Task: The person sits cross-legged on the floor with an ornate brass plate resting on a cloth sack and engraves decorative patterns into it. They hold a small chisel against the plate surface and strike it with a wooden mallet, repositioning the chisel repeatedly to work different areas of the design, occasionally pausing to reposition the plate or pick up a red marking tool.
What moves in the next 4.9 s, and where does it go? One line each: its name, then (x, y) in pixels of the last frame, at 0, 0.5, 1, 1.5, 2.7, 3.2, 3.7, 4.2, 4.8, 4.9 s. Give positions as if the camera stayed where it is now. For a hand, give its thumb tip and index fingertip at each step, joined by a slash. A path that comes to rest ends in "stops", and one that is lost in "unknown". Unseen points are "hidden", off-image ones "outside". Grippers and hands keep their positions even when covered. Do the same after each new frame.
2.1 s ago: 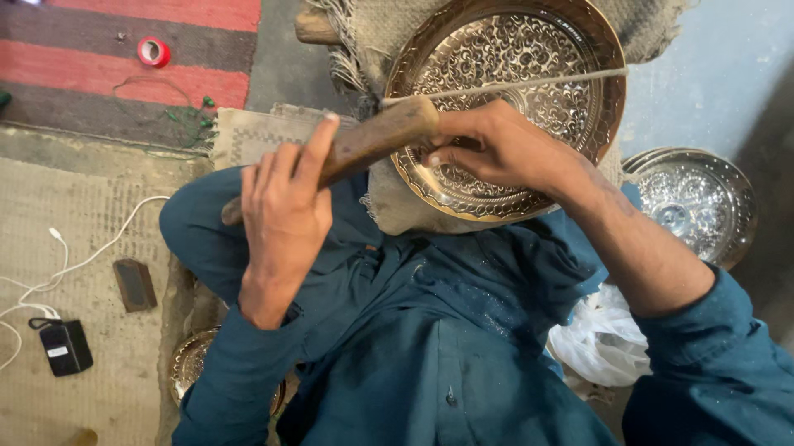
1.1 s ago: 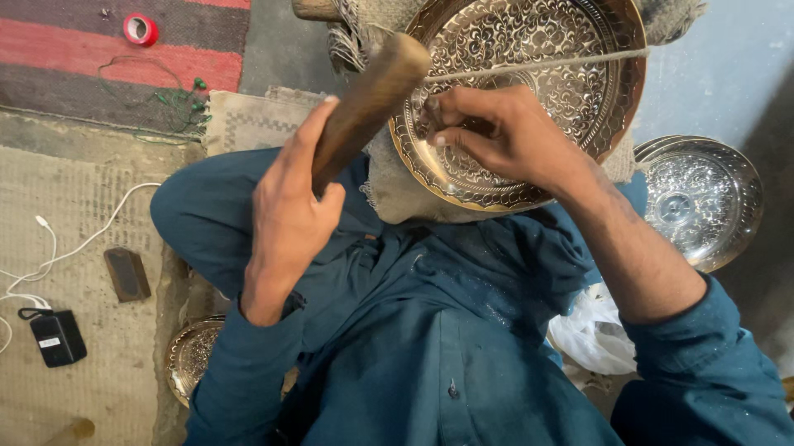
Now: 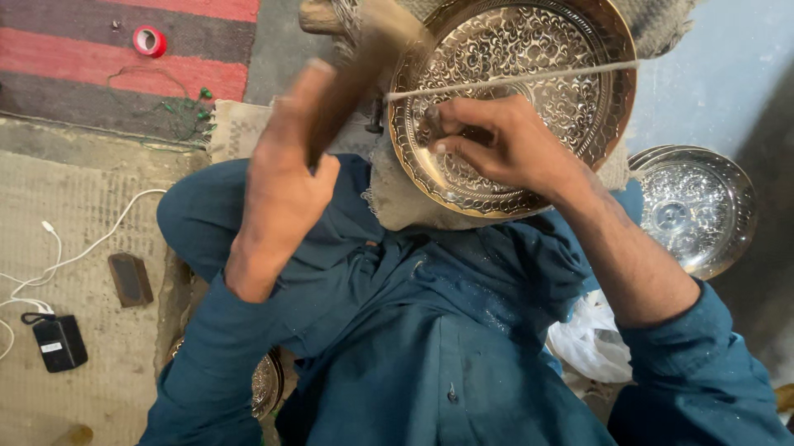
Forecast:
wooden stick mallet: (345, 97) (357, 127) (346, 91) (360, 111) (353, 120) (352, 124) (365, 99) (375, 96) (375, 101) (375, 107)
small metal chisel: (433, 123) (447, 118) (445, 118) (446, 117) hidden (454, 106) (453, 112) stops
left hand: (327, 158)/(336, 81) (349, 187)/(335, 112) (342, 158)/(332, 79) (322, 141)/(346, 67) (318, 149)/(341, 78) (344, 180)/(327, 112) (345, 158)/(337, 79) (343, 147)/(363, 66) (340, 144)/(361, 73) (345, 144)/(356, 73)
right hand: (438, 148)/(438, 131) (448, 138)/(442, 118) (445, 140)/(453, 132) (446, 139)/(457, 124) (444, 142)/(441, 117) (454, 134)/(460, 119) (451, 134)/(454, 122) (452, 135)/(458, 121) (455, 135)/(451, 122) (450, 135)/(449, 127)

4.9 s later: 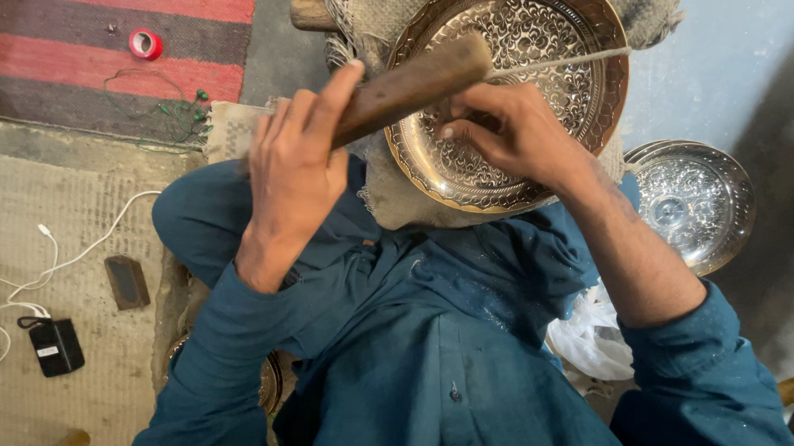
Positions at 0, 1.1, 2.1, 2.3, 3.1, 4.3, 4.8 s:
wooden stick mallet: (370, 104) (362, 95) (308, 91) (337, 91) (366, 110) (384, 94) (391, 85)
small metal chisel: (444, 110) (438, 111) (437, 114) (435, 116) (461, 101) stops
left hand: (340, 142)/(349, 69) (330, 137)/(355, 69) (340, 147)/(298, 79) (338, 157)/(327, 82) (362, 176)/(342, 101) (345, 130)/(362, 54) (357, 127)/(362, 52)
right hand: (446, 132)/(445, 124) (444, 135)/(444, 115) (441, 135)/(444, 122) (445, 137)/(438, 118) (459, 123)/(459, 101) (461, 122)/(462, 112) (459, 123)/(466, 110)

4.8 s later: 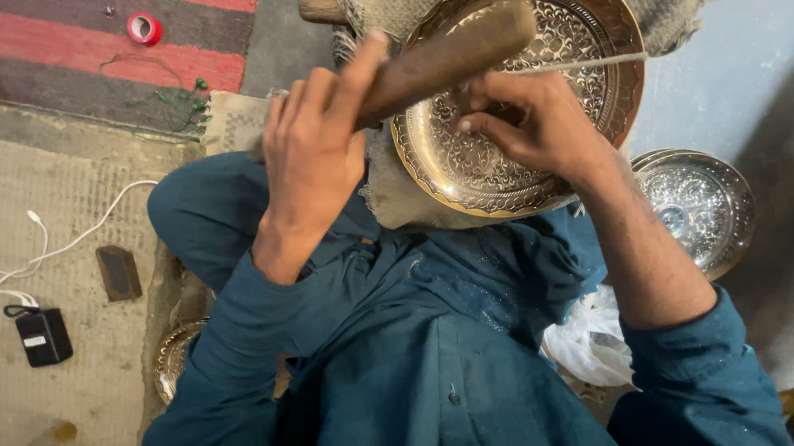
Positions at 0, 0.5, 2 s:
wooden stick mallet: (397, 82) (383, 69) (361, 79)
small metal chisel: (463, 103) (457, 101) (445, 104)
left hand: (360, 124)/(369, 47) (350, 118)/(350, 33) (333, 134)/(323, 50)
right hand: (464, 123)/(471, 111) (463, 120)/(469, 111) (454, 133)/(443, 103)

